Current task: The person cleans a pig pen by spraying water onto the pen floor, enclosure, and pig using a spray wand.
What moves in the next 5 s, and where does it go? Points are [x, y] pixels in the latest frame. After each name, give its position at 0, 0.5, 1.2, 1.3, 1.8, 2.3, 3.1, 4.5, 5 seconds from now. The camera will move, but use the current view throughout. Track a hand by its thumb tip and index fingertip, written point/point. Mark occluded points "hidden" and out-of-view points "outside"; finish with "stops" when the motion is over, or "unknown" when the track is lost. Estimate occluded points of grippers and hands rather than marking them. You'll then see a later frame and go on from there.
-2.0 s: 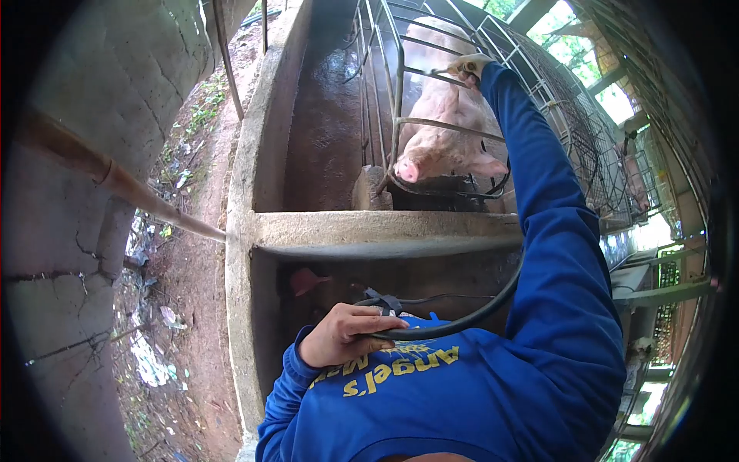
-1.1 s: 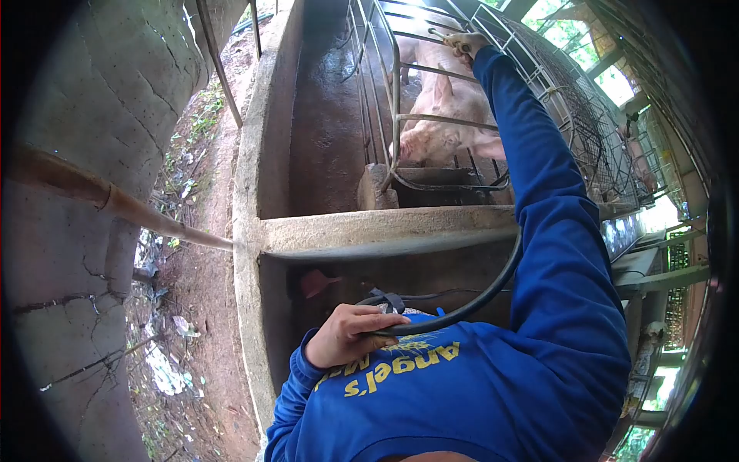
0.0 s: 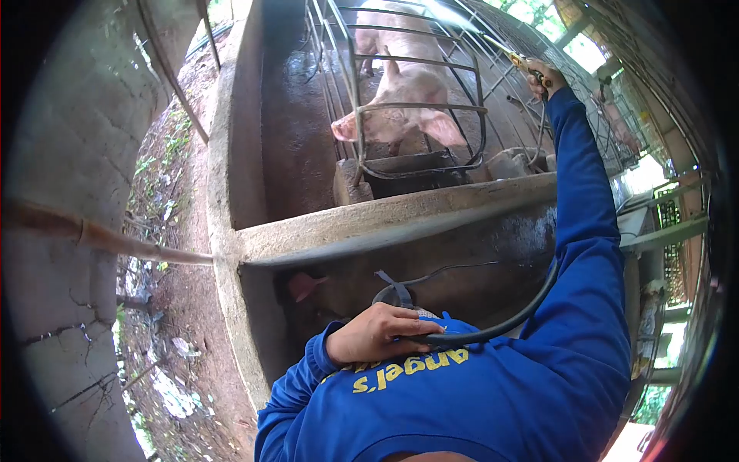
spray wand with orange handle: [517, 61] [591, 131] [601, 159] [598, 163] [596, 165] [605, 157] [601, 118] [595, 109] [593, 109]
black rubber hose: [491, 333] [582, 305] [601, 249] [605, 239] [609, 218] [616, 215] [617, 177] [620, 162] [618, 162]
left hand: [425, 350]/[442, 327] [553, 309]/[559, 297] [583, 237]/[584, 233] [584, 226]/[586, 221] [592, 206]/[592, 201] [606, 206]/[606, 199] [613, 173]/[609, 167] [619, 164]/[617, 158] [617, 163]/[613, 157]
right hand: [529, 62]/[524, 63] [605, 142]/[596, 132] [608, 170]/[603, 161] [607, 173]/[600, 165] [604, 173]/[597, 165] [610, 164]/[605, 156] [605, 124]/[599, 118] [598, 110]/[593, 106] [596, 112]/[591, 105]

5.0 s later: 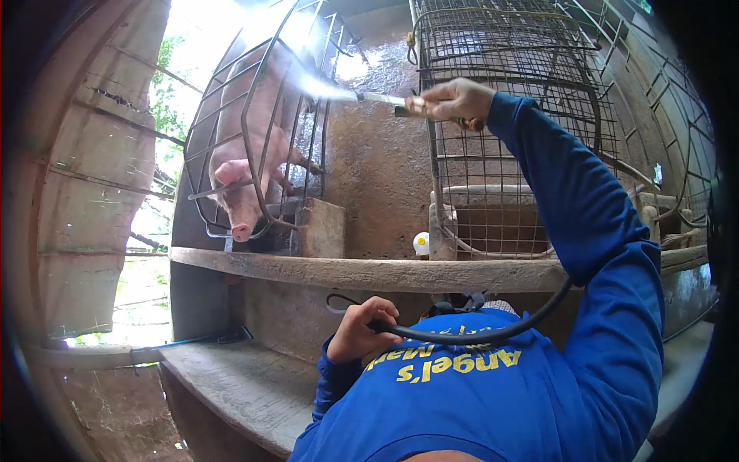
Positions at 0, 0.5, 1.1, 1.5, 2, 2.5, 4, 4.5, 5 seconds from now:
spray wand with orange handle: [416, 105] [436, 72] [476, 42] [477, 63] [461, 51] [466, 20] [468, 35] [460, 52] [462, 63]
black rubber hose: [476, 338] [533, 324] [581, 296] [584, 289] [575, 282] [587, 254] [592, 253] [598, 258] [598, 258]
left hand: [402, 342]/[393, 315] [469, 342]/[455, 319] [525, 330]/[512, 311] [526, 325]/[509, 307] [520, 323]/[506, 311] [544, 291]/[531, 280] stops
right hand: [430, 110]/[417, 93] [460, 89]/[443, 73] [490, 58]/[476, 47] [480, 53]/[469, 48] [462, 47]/[451, 40] [477, 20]/[464, 16] [481, 38]/[467, 32] [477, 51]/[460, 44] [478, 55]/[459, 43]

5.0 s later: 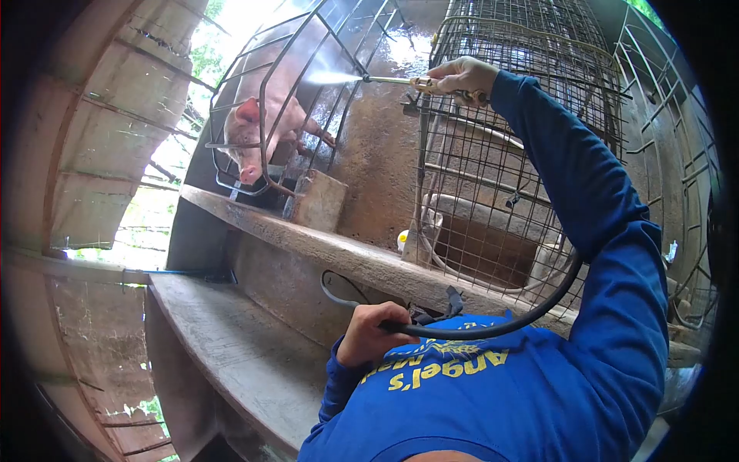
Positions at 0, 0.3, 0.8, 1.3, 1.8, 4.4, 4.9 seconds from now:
spray wand with orange handle: [423, 83] [422, 79] [420, 82] [431, 63] [441, 54] hidden hidden
right hand: [439, 76]/[428, 61] [436, 76]/[428, 59] [436, 85]/[425, 68] [442, 76]/[435, 62] [458, 70]/[450, 58] unknown

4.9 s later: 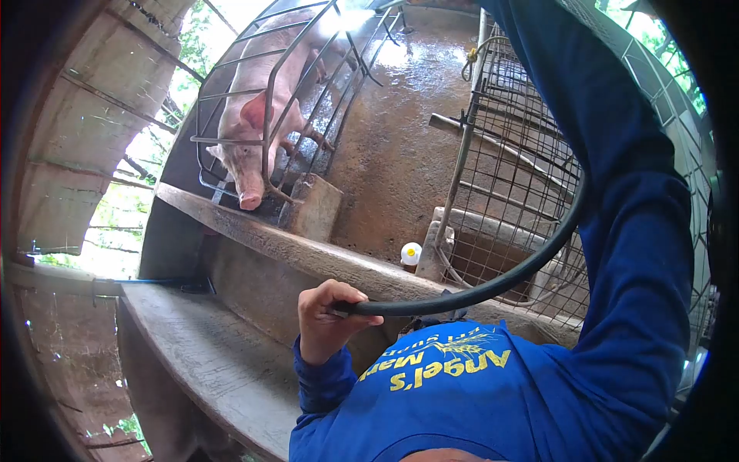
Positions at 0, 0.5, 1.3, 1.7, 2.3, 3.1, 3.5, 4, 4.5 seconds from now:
spray wand with orange handle: hidden [464, 46] [467, 57] [464, 76] [468, 82] [456, 105] [455, 107] [460, 93] [453, 75]
black rubber hose: hidden [492, 292] [492, 292] [495, 296] [495, 299] [484, 311] [477, 314] [476, 313] [455, 289]

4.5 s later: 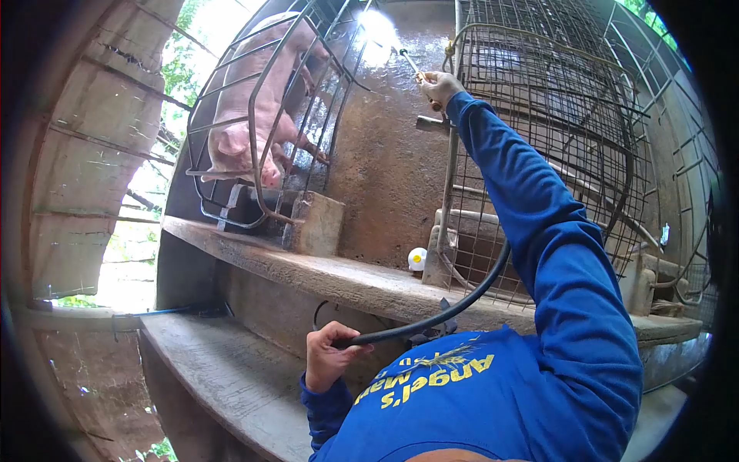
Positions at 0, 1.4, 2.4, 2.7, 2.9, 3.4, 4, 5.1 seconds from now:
spray wand with orange handle: [423, 79] [398, 74] [401, 85] [410, 99] [419, 89] [428, 106] [399, 117] [421, 72]
black rubber hose: [439, 319] [428, 292] [457, 313] [461, 325] [465, 330] [469, 340] [450, 338] [468, 323]
left hand: [369, 347]/[356, 340] [374, 321]/[362, 316] [394, 338]/[382, 330] [398, 349]/[384, 338] [401, 351]/[389, 341] [402, 362]/[390, 351] [387, 363]/[373, 352] [409, 350]/[396, 340]
right hand: [417, 84]/[419, 80] [396, 75]/[397, 71] [407, 93]/[403, 85] [420, 106]/[415, 94] [429, 98]/[423, 87] [431, 109]/[427, 104] [400, 119]/[398, 115] [429, 81]/[424, 73]

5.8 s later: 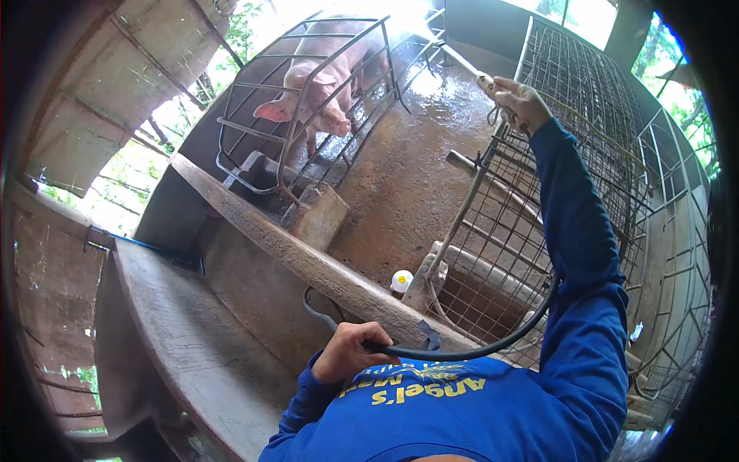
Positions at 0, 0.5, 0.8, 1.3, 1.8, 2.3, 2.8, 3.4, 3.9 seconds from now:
spray wand with orange handle: [487, 84] [483, 89] [489, 83] [488, 80] [484, 95] [484, 128] [482, 136] [468, 142] [468, 132]
black rubber hose: [476, 353] [477, 374] [478, 371] [475, 364] [472, 364] [464, 367] [456, 365] [449, 364] [446, 360]
left hand: [397, 361]/[387, 347] [392, 378]/[384, 366] [393, 376]/[384, 364] [391, 367]/[382, 353] [387, 361]/[378, 347] [382, 362]/[372, 349] [377, 360]/[369, 347] [369, 360]/[360, 346] [372, 358]/[363, 344]
right hand: [496, 95]/[494, 82] [497, 100]/[491, 86] [505, 95]/[495, 80] [505, 88]/[495, 76] [510, 99]/[503, 88] [502, 131]/[495, 118] [490, 140]/[487, 130] [479, 142]/[474, 135] [473, 142]/[470, 134]

